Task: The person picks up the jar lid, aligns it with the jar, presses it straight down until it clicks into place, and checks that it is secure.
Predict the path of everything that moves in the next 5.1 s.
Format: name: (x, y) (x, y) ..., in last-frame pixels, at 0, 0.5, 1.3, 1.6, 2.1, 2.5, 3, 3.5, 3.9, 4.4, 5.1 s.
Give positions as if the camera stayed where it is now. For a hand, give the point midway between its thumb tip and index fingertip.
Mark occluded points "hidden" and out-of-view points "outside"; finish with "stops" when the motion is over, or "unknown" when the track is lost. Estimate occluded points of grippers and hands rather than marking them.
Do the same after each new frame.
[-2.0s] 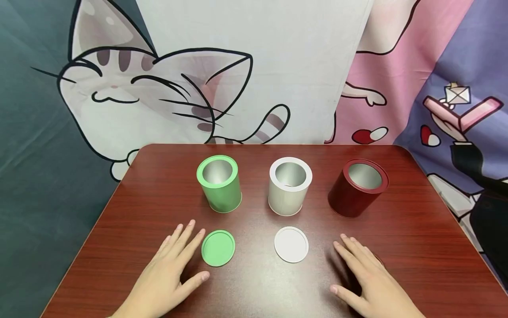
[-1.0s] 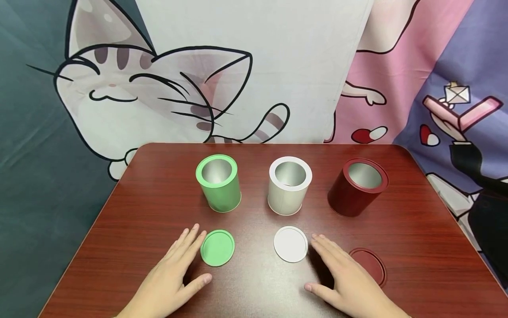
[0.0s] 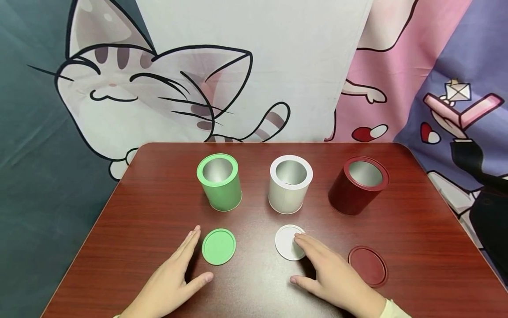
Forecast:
right hand: (294, 259) (291, 263) (279, 262) (275, 263) (268, 263) (265, 264) (259, 261) (254, 260) (250, 261) (244, 260) (236, 255)

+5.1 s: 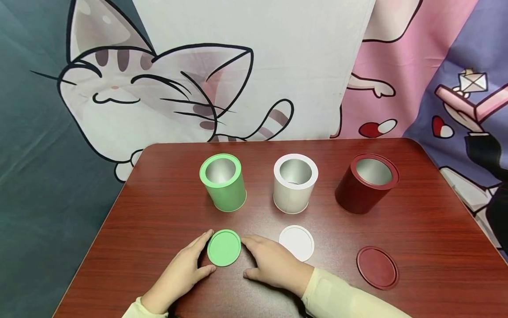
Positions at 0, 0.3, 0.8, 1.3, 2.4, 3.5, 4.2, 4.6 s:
green round lid: (224, 247) (224, 247) (224, 247) (223, 247) (225, 248) (227, 244) (227, 240) (226, 236)
right hand: (240, 257) (240, 254) (240, 251) (237, 248) (234, 245) (237, 242) (238, 238) (235, 235)

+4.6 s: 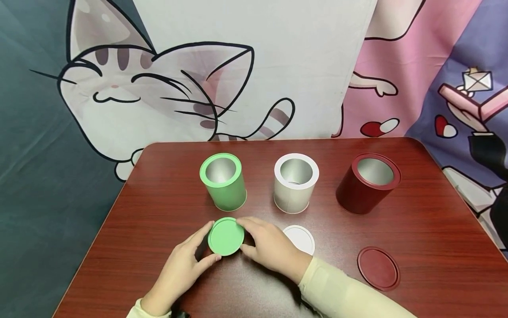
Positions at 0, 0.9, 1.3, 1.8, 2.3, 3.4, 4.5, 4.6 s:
green round lid: (226, 236) (225, 225) (224, 221) (224, 213) (223, 206) (221, 193) (220, 181) (219, 180)
left hand: (215, 240) (214, 231) (213, 226) (212, 218) (210, 210) (209, 196) (209, 182) (208, 182)
right hand: (235, 235) (236, 224) (237, 218) (237, 212) (235, 205) (229, 195) (227, 183) (226, 181)

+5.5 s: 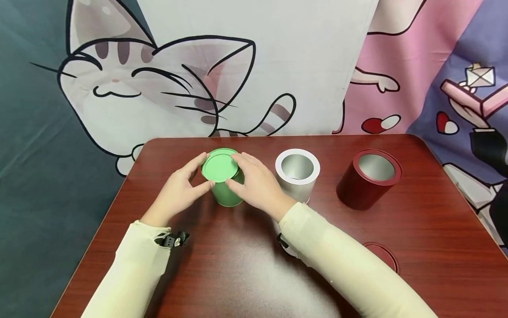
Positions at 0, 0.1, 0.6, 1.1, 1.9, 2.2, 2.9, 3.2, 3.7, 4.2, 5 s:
left hand: (209, 168) (210, 167) (210, 164) (209, 164) (209, 163) (209, 163) (209, 163) (209, 164) (213, 170) (217, 176) (236, 192)
right hand: (228, 168) (228, 167) (228, 165) (227, 165) (226, 163) (225, 163) (229, 165) (232, 168) (239, 175) (245, 182) (258, 195)

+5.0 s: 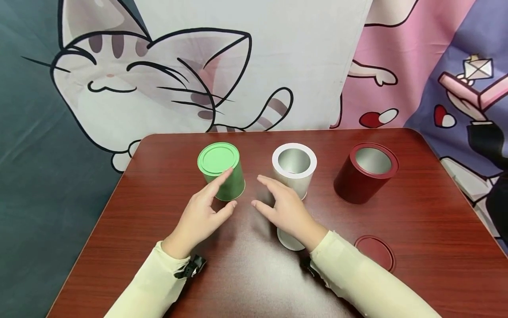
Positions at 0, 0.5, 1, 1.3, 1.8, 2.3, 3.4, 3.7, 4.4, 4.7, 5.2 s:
white round lid: (290, 240) (290, 240) (290, 240) (290, 240) (290, 240) (290, 240) (290, 240) (290, 240) (290, 240) (290, 240) (297, 226)
left hand: (232, 187) (243, 197) (251, 205) (254, 209) (257, 212) (263, 217) (273, 227) (277, 231) (281, 233) stops
right hand: (255, 190) (263, 199) (271, 205) (274, 208) (283, 214) (289, 215) (298, 227) (300, 231) stops

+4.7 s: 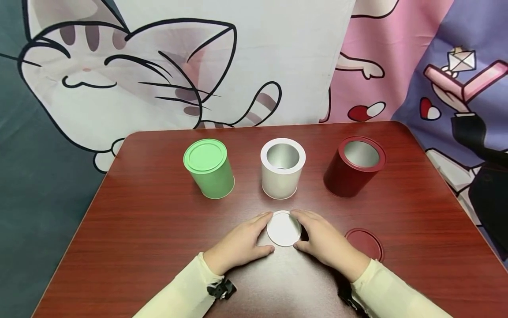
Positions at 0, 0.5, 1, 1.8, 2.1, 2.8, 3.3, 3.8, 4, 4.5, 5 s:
white round lid: (283, 228) (283, 228) (282, 227) (281, 223) (282, 222) (284, 213) (287, 205) (286, 198) (286, 197) (284, 191) (284, 189)
left hand: (273, 231) (273, 230) (272, 229) (269, 223) (270, 221) (271, 213) (273, 206) (272, 199) (271, 197) (271, 192) (271, 189)
right hand: (293, 229) (292, 229) (290, 228) (290, 225) (291, 223) (293, 215) (298, 207) (297, 201) (296, 200) (295, 195) (296, 192)

